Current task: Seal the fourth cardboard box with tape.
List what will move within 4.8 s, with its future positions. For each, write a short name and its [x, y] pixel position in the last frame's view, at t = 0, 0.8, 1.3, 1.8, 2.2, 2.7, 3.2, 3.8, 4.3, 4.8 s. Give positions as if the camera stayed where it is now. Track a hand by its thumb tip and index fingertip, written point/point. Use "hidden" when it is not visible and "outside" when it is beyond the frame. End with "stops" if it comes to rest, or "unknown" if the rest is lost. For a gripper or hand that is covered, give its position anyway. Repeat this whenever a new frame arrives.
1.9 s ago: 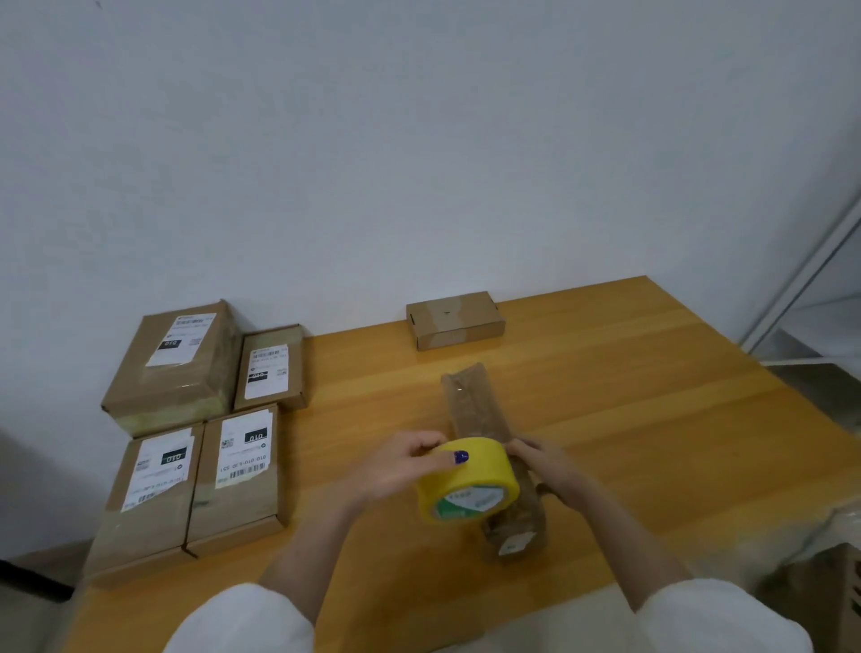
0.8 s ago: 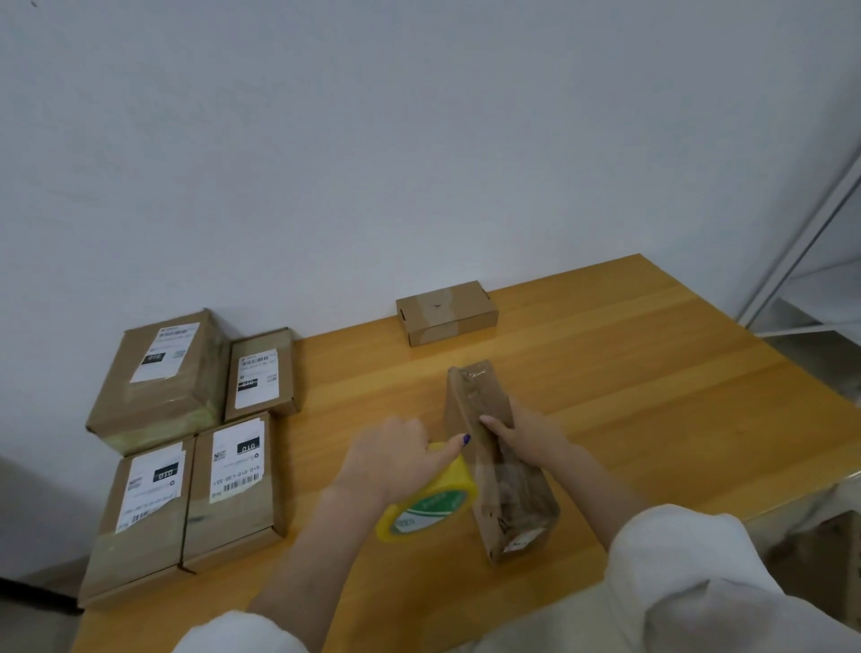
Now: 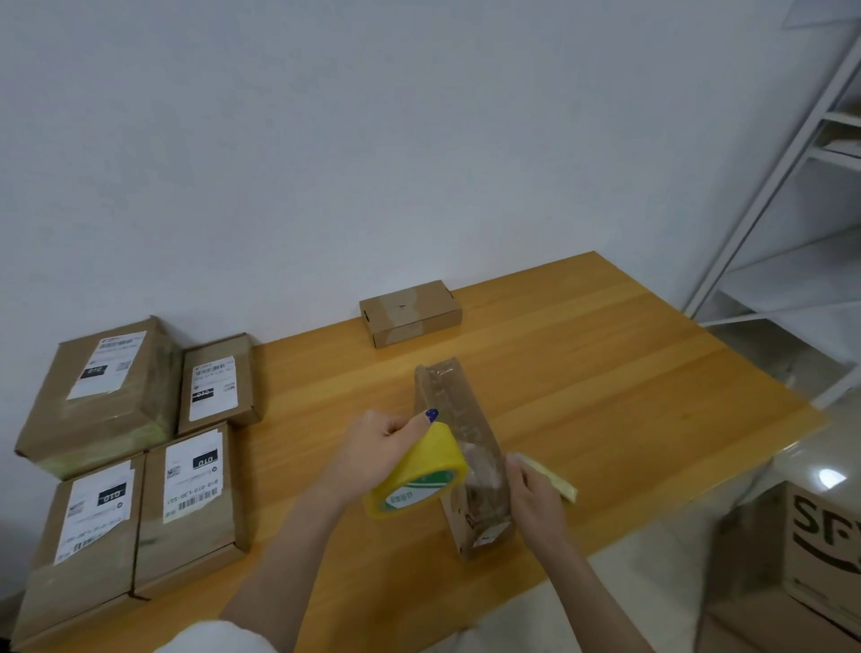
yellow tape roll: [417, 471] [406, 483] [405, 490] [400, 496] [400, 505] [398, 500] [444, 490] [450, 486] [410, 495] [295, 514]
long brown cardboard box: [463, 454] [456, 456] [453, 456] [453, 456] [452, 451] [451, 450] [432, 471] [431, 473] [410, 477] [404, 480]
left hand: [427, 411]/[395, 453] [421, 424]/[396, 468] [424, 435]/[384, 475] [415, 443]/[381, 482] [409, 448]/[380, 489] [396, 448]/[382, 494] [454, 445]/[450, 472] [441, 461]/[445, 479] [430, 463]/[398, 493] [338, 485]/[306, 503]
right hand: [508, 456]/[497, 486] [487, 450]/[498, 429] [467, 464]/[500, 438] [461, 468]/[500, 441] [440, 455]/[454, 460] [429, 445]/[448, 435] [466, 460]/[463, 483] [399, 419]/[398, 380] [380, 435]/[370, 402] [379, 434]/[368, 399]

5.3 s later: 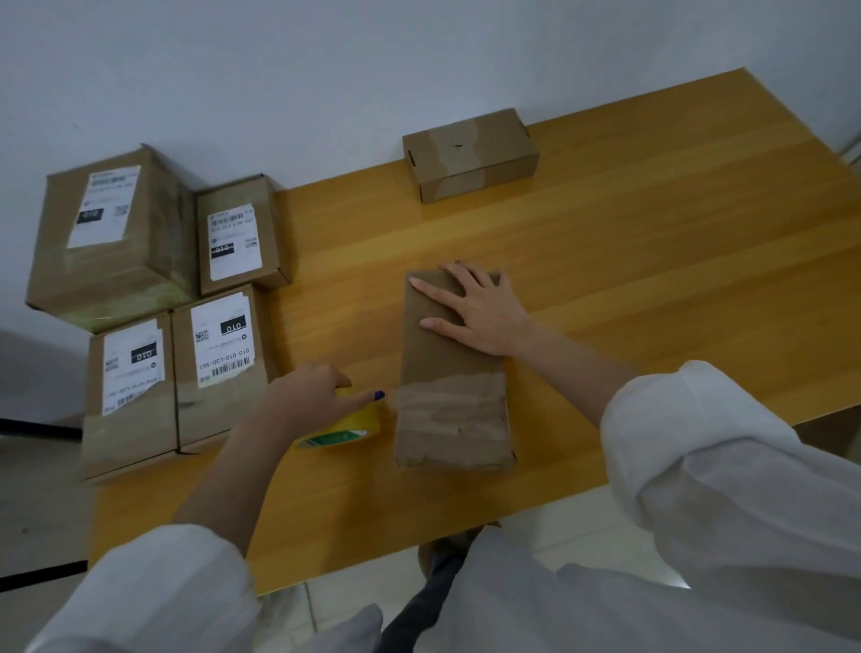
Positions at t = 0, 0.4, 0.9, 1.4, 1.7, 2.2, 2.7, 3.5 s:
yellow tape roll: [336, 419] [348, 417] [346, 417] [367, 418] [431, 402] [522, 379] [411, 411] [439, 415]
long brown cardboard box: [455, 370] [448, 371] [454, 371] [464, 365] [491, 356] [515, 356] stops
left hand: [378, 384]/[347, 378] [394, 385]/[359, 389] [386, 382]/[355, 371] [402, 377]/[375, 396] [441, 357]/[436, 380] [552, 341]/[550, 346] [465, 374]/[416, 393] [476, 375]/[456, 379]
right hand: [427, 317]/[415, 275] [394, 338]/[415, 294] [490, 349]/[511, 305] [414, 353]/[471, 292] [478, 337]/[498, 298] [472, 307]/[493, 239] [470, 308]/[493, 243] [495, 326]/[536, 280]

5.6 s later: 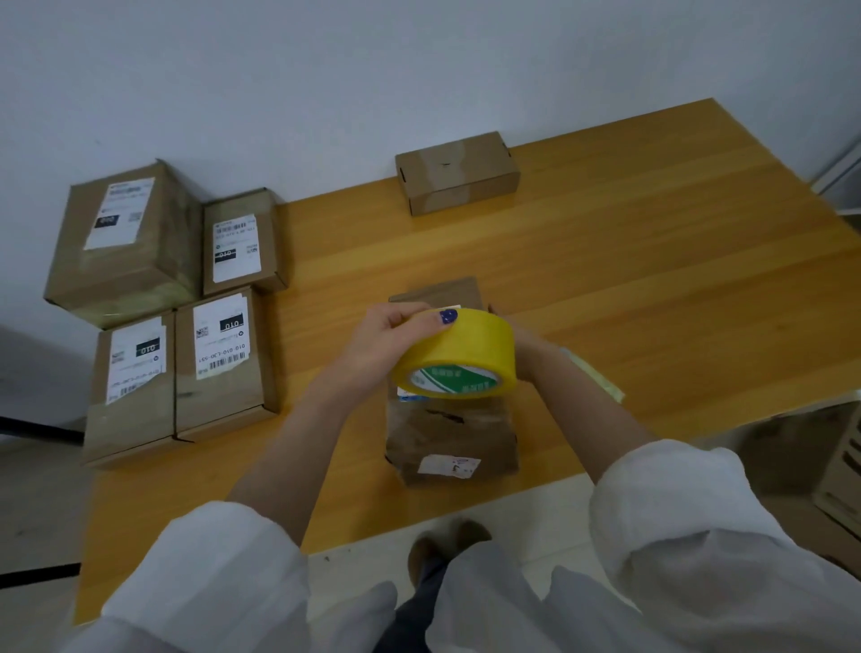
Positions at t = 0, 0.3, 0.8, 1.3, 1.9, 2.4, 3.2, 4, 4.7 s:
yellow tape roll: [455, 354] [427, 341] [378, 392] [331, 398] [350, 373] [243, 428] [248, 385] [265, 420] [266, 416]
long brown cardboard box: [448, 390] [505, 348] [468, 358] [458, 354] [455, 356] [454, 377] [447, 379] [446, 377] [419, 386]
left hand: [450, 315]/[462, 334] [426, 311]/[406, 336] [383, 361]/[367, 386] [311, 343]/[298, 389] [322, 334]/[298, 374] [215, 389]/[225, 420] [175, 347]/[198, 352] [244, 395]/[244, 425] [255, 390]/[264, 402]
right hand: [450, 314]/[479, 314] [452, 292]/[494, 234] [414, 318]/[462, 250] [398, 321]/[432, 251] [404, 315]/[424, 255] [403, 350]/[412, 293] [412, 352]/[413, 295] [415, 352]/[414, 297] [365, 347]/[425, 281]

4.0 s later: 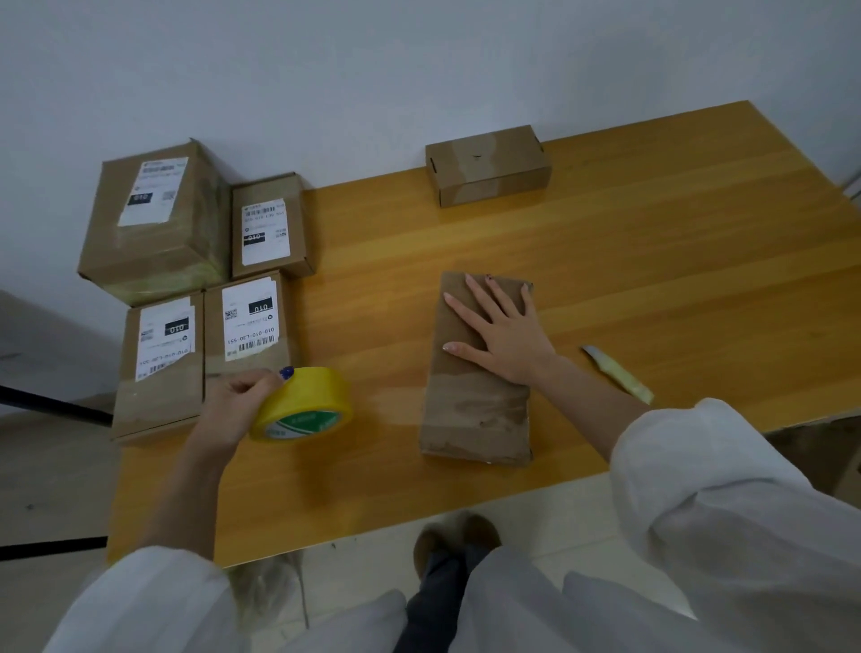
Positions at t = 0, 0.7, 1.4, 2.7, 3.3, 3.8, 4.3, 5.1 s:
yellow tape roll: [301, 404] [300, 400] [366, 369] [438, 402] [460, 412] [341, 429] [343, 433] [360, 433]
long brown cardboard box: [479, 369] [449, 378] [481, 358] [447, 368] [453, 375] stops
left hand: [280, 378]/[283, 408] [289, 374]/[299, 386] [356, 333]/[353, 362] [433, 362]/[433, 377] [470, 378]/[471, 393] [391, 390]/[343, 398] [386, 395]/[350, 389] [399, 396]/[353, 421]
right hand: [451, 343]/[448, 289] [397, 336]/[458, 273] [497, 342]/[518, 280] [440, 343]/[479, 323] [491, 355]/[476, 370] [486, 354]/[491, 380] [485, 356]/[491, 379] [423, 359]/[442, 337]

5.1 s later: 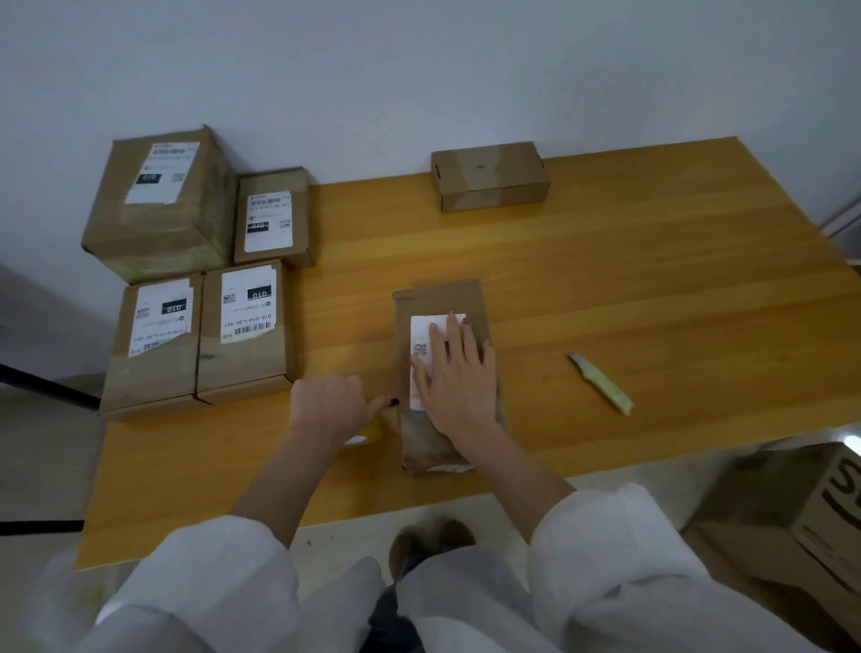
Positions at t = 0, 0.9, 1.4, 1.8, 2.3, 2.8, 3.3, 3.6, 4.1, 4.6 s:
yellow tape roll: [350, 421] [395, 413] [457, 385] [391, 398] [395, 420] [416, 373] [414, 368] [411, 375] [412, 376] [406, 387]
long brown cardboard box: [447, 377] [464, 375] [499, 364] [509, 364] [484, 363] stops
left hand: [390, 388]/[344, 409] [431, 385]/[388, 387] [476, 356]/[455, 375] [452, 370]/[409, 354] [438, 376]/[411, 372] [466, 336]/[415, 345] [462, 333]/[418, 334] [458, 336]/[422, 347] [458, 339]/[422, 351] [435, 345]/[415, 348]
right hand: [417, 354]/[436, 336] [424, 346]/[497, 310] [495, 322]/[500, 334] [500, 328]/[517, 362] [512, 325]/[502, 333] [514, 374]/[492, 389] [490, 390]/[527, 337] [476, 389]/[528, 339] [475, 386]/[527, 335] [473, 372]/[521, 332]

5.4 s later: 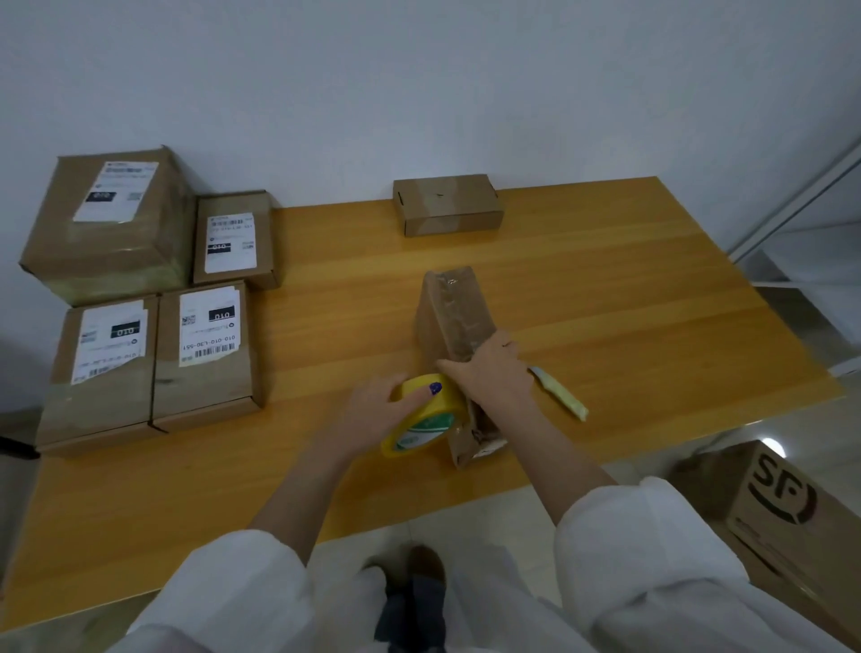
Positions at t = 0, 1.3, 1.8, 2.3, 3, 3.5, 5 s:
yellow tape roll: [421, 416] [406, 414] [380, 407] [441, 369] [375, 411] [377, 417] [373, 458]
long brown cardboard box: [463, 364] [490, 360] [465, 368] [455, 371] stops
left hand: [430, 380]/[410, 364] [446, 388]/[409, 377] [412, 374]/[393, 370] [473, 335]/[445, 344] [415, 379]/[389, 367] [409, 384]/[385, 372] [410, 420]/[406, 418]
right hand: [437, 357]/[502, 331] [505, 336]/[512, 342] [488, 346]/[484, 374] [473, 347]/[470, 372] [483, 355]/[484, 361] [452, 344]/[482, 311] [531, 349]/[546, 341]

